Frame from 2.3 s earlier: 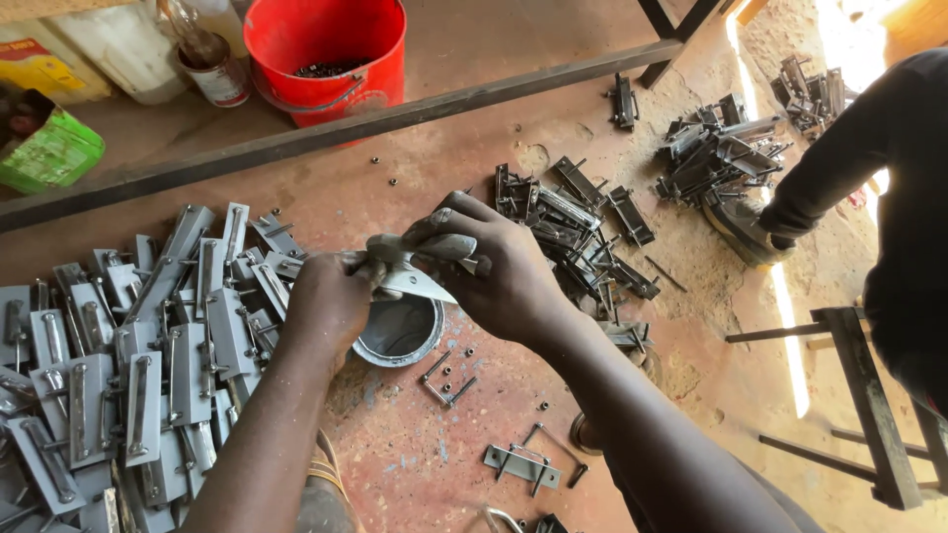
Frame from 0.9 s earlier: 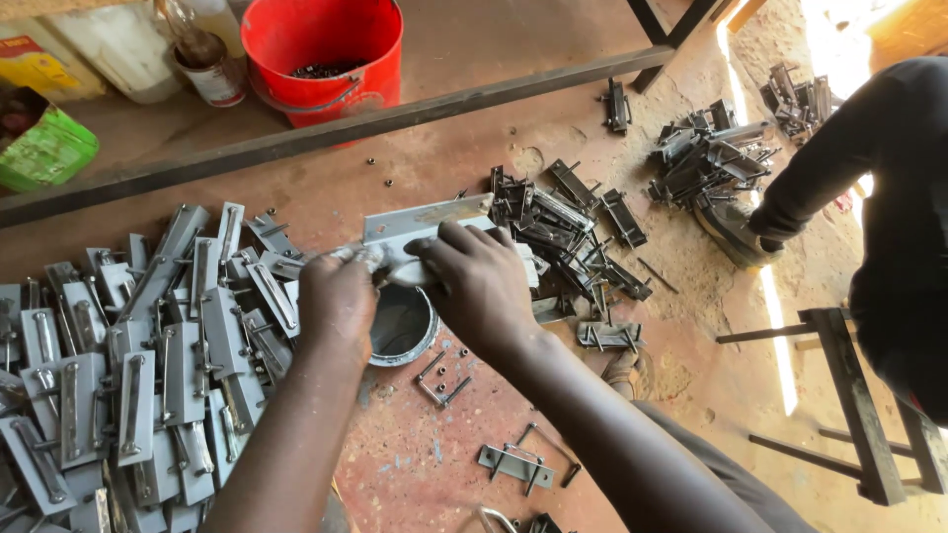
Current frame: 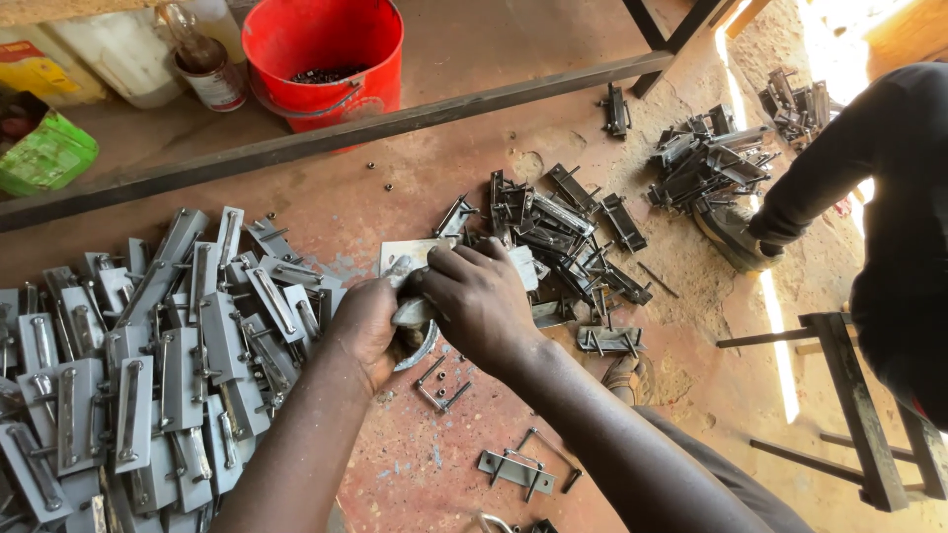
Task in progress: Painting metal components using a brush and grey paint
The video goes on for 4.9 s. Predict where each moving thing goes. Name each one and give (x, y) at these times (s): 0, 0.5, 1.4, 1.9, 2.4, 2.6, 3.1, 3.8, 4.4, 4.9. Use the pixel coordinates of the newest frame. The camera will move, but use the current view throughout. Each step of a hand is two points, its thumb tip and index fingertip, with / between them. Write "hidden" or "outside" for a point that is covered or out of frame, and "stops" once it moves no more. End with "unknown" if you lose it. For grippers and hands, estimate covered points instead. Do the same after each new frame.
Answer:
paintbrush coated in grey paint: (412, 309) (536, 197) (470, 244) (543, 181) (537, 201) (540, 190) (518, 217) (466, 211) (496, 202) (554, 206)
grey painted angle bracket: (444, 262) (357, 226) (412, 241) (414, 233) (401, 229) (412, 240) (418, 246) (434, 256) (435, 227) (439, 231)
left hand: (411, 293)/(423, 287) (341, 275)/(339, 267) (382, 255)/(386, 284) (367, 253)/(358, 271) (356, 251)/(353, 268) (367, 258)/(369, 276) (374, 264)/(379, 280) (394, 267)/(396, 285) (381, 244)/(397, 273) (388, 249)/(400, 278)
right hand: (422, 288)/(428, 295) (557, 161)/(535, 184) (460, 248)/(453, 238) (542, 174)/(532, 175) (535, 203)/(527, 195) (545, 191)/(533, 198) (521, 219)/(511, 197) (468, 208)/(461, 220) (528, 176)/(520, 191) (566, 185)/(557, 200)

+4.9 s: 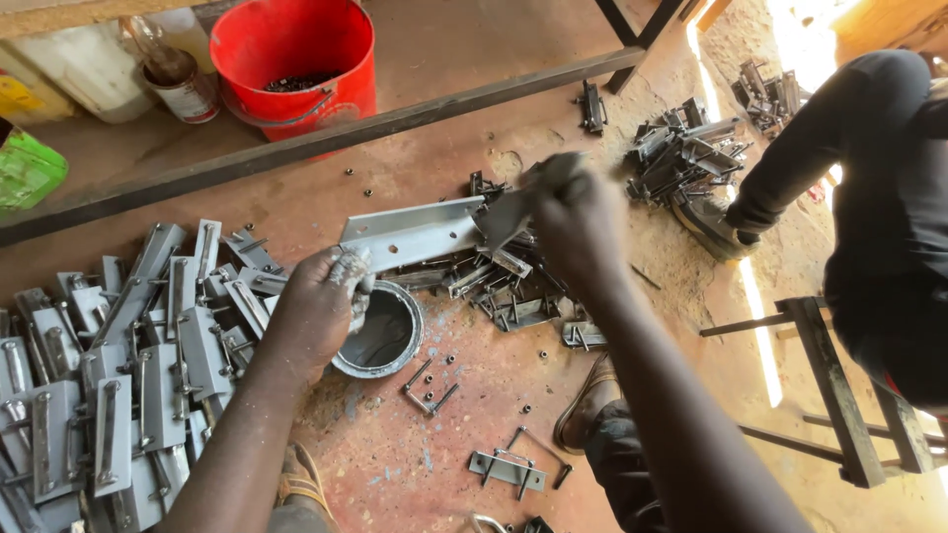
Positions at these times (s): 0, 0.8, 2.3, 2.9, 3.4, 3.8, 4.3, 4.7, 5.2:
paintbrush coated in grey paint: (521, 204) (550, 187) (482, 243) (496, 195) (484, 197) (401, 285) (470, 379) (446, 405) (539, 260)
grey painted angle bracket: (412, 234) (382, 217) (379, 292) (364, 251) (357, 235) (335, 234) (340, 232) (366, 236) (383, 251)
square metal U-bolt: (422, 397) (422, 397) (422, 397) (422, 397) (422, 397) (422, 397) (422, 397) (428, 375) (443, 350)
left hand: (360, 254)/(374, 283) (343, 246)/(355, 279) (343, 292)/(347, 280) (299, 257)/(295, 266) (298, 261)/(287, 273) (272, 258)/(264, 255) (286, 257)/(299, 242) (321, 250)/(330, 251) (335, 249)/(339, 238)
right hand: (532, 184)/(525, 199) (529, 186)/(533, 193) (476, 193)/(474, 231) (483, 195)/(478, 213) (481, 199)/(476, 203) (399, 287)/(394, 300) (447, 384)/(450, 381) (427, 399)/(424, 397) (521, 272)/(526, 280)

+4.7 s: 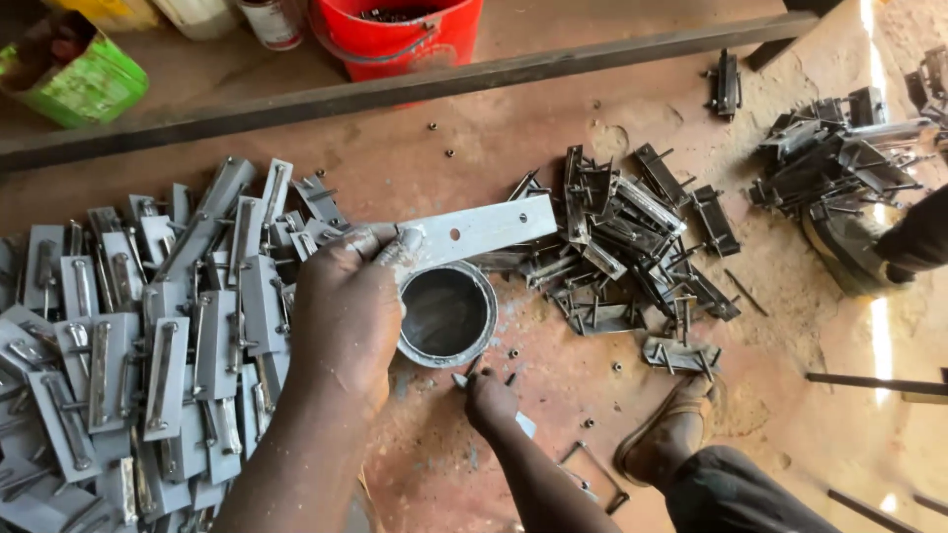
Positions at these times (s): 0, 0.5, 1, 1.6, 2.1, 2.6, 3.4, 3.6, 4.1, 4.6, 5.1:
paintbrush coated in grey paint: (496, 404) (657, 278) (698, 309) (642, 323) (636, 320) (603, 372) (602, 393) (590, 406) (606, 381) (567, 340) (526, 361)
grey painted angle bracket: (471, 231) (489, 251) (526, 282) (522, 284) (560, 357) (558, 441) (558, 299) (557, 308) (442, 357) (441, 370) (443, 379)
square metal U-bolt: (486, 373) (525, 368) (658, 352) (599, 347) (611, 410) (593, 524) hidden hidden hidden hidden hidden
left hand: (414, 241)/(425, 243) (431, 242)/(435, 227) (473, 258)/(475, 241) (487, 260)/(487, 250) (533, 318)/(543, 318) (562, 371)/(567, 378) (574, 311)/(541, 361) (581, 318)/(541, 357) (446, 355)/(370, 349) (457, 368)/(346, 351) (450, 367)/(337, 351)
right hand: (478, 394)/(474, 390) (631, 289)/(634, 298) (650, 290)/(637, 281) (607, 326)/(601, 314) (609, 310)/(599, 298) (581, 397)/(579, 373) (566, 325)/(566, 333) (553, 332)/(554, 343) (605, 341)/(595, 374) (543, 346)/(549, 325) (515, 368)/(508, 331)

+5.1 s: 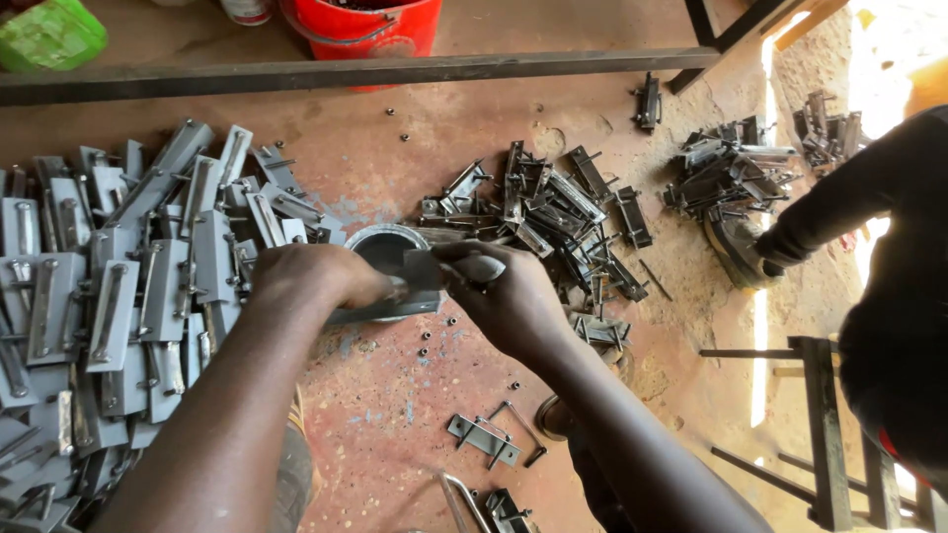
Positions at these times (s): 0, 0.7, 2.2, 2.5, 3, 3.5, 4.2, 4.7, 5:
paintbrush coated in grey paint: (449, 269) (452, 276) (504, 223) (516, 208) (514, 231) (559, 303) (516, 392) (640, 275) (612, 283)
grey painted angle bracket: (385, 303) (381, 293) (378, 128) (381, 137) (365, 135) (425, 293) (440, 248) (458, 199) (468, 205)
square metal U-bolt: hidden hidden (409, 129) (411, 132) (391, 122) hidden hidden hidden hidden
square metal U-bolt: (524, 425) (524, 425) (524, 425) (524, 425) (524, 425) (524, 425) (504, 384) (609, 257) (595, 213)
left hand: (391, 291)/(293, 275) (408, 288)/(307, 269) (428, 194)/(345, 107) (422, 200)/(340, 111) (408, 199)/(327, 124) (411, 300)/(372, 326) (455, 255)/(402, 253) (440, 167)/(477, 252) (454, 172)/(487, 252)
right hand: (439, 273)/(436, 246) (448, 276)/(446, 256) (527, 205)/(524, 220) (546, 193)/(545, 210) (538, 209)/(541, 220) (545, 278)/(544, 288) (512, 405)/(520, 399) (608, 240)/(610, 218) (575, 243)/(568, 216)

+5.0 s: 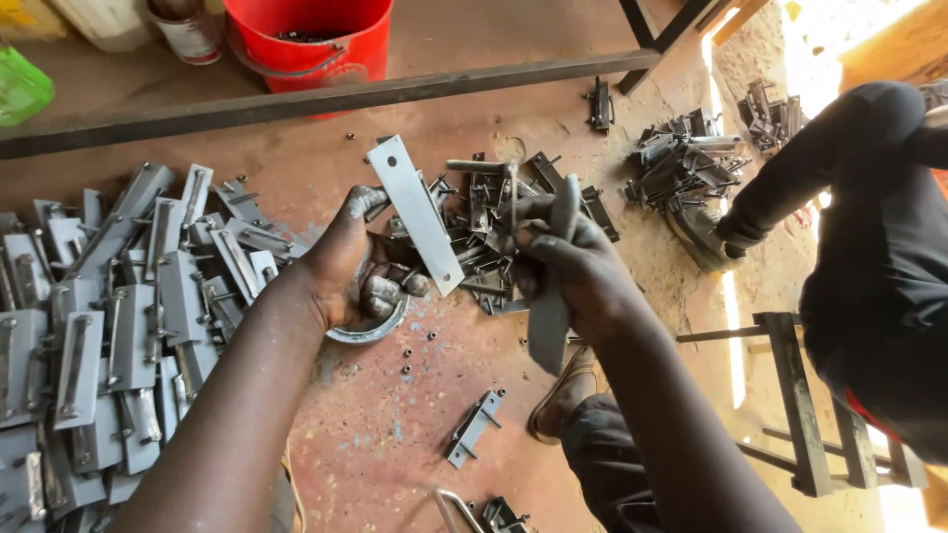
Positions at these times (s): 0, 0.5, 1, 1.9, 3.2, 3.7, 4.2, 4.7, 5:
paintbrush coated in grey paint: (557, 274) (540, 272) (521, 273) (515, 223) (465, 381) (158, 245) (355, 242) (498, 239) (489, 262)
grey painted angle bracket: (415, 215) (434, 227) (433, 228) (436, 211) hidden (150, 247) (89, 236) stops
square metal U-bolt: (508, 207) (536, 208) (492, 188) (507, 190) hidden hidden hidden hidden hidden
left hand: (397, 185)/(439, 258) (421, 200)/(456, 249) (411, 203)/(452, 256) (420, 193)/(464, 258) (371, 234)/(368, 233) (279, 190)/(276, 199) (350, 196)/(326, 195) (420, 240)/(392, 238) (383, 266)/(371, 258)
right hand: (519, 240)/(510, 215) (503, 240)/(499, 217) (485, 240)/(481, 220) (476, 220)/(494, 212) (366, 313)/(380, 301) (111, 237)/(127, 269) (359, 302)/(368, 306) (470, 231)/(497, 244) (468, 225)/(482, 236)

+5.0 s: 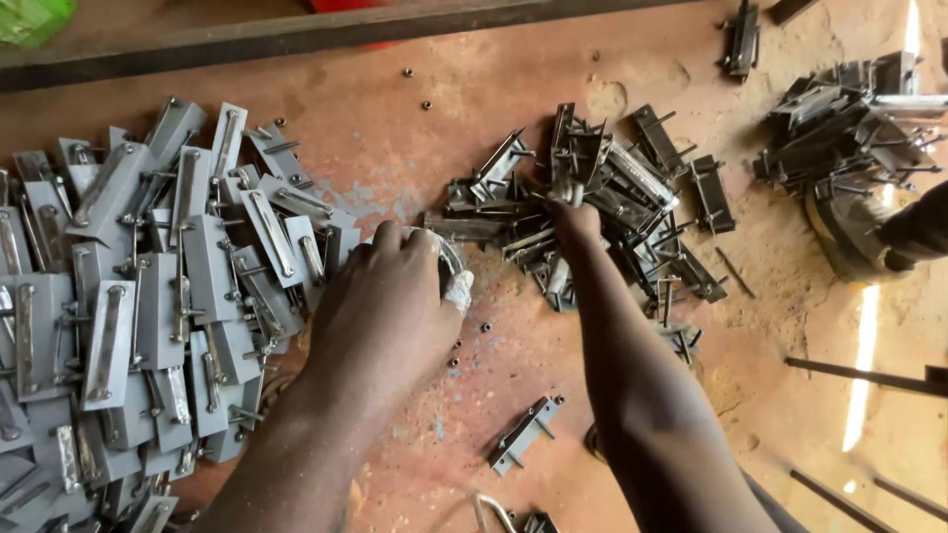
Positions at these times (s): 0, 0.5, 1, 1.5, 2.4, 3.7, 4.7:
paintbrush coated in grey paint: (566, 244) (637, 278) (701, 435) (651, 453) (554, 457) (620, 429) (521, 443)
unpainted steel bracket with bolts: (564, 151) (738, 322) hidden hidden hidden outside outside
left hand: (438, 291)/(423, 272) (495, 310)/(473, 291) (453, 528)/(463, 504) outside (435, 337)/(478, 334) (383, 349)/(375, 314) (462, 364)/(453, 347)
right hand: (546, 196)/(561, 211) (658, 193)/(637, 211) (742, 339)/(719, 339) (669, 358)/(651, 367) (486, 397)/(489, 408) (568, 372)/(584, 363) (461, 404)/(481, 394)

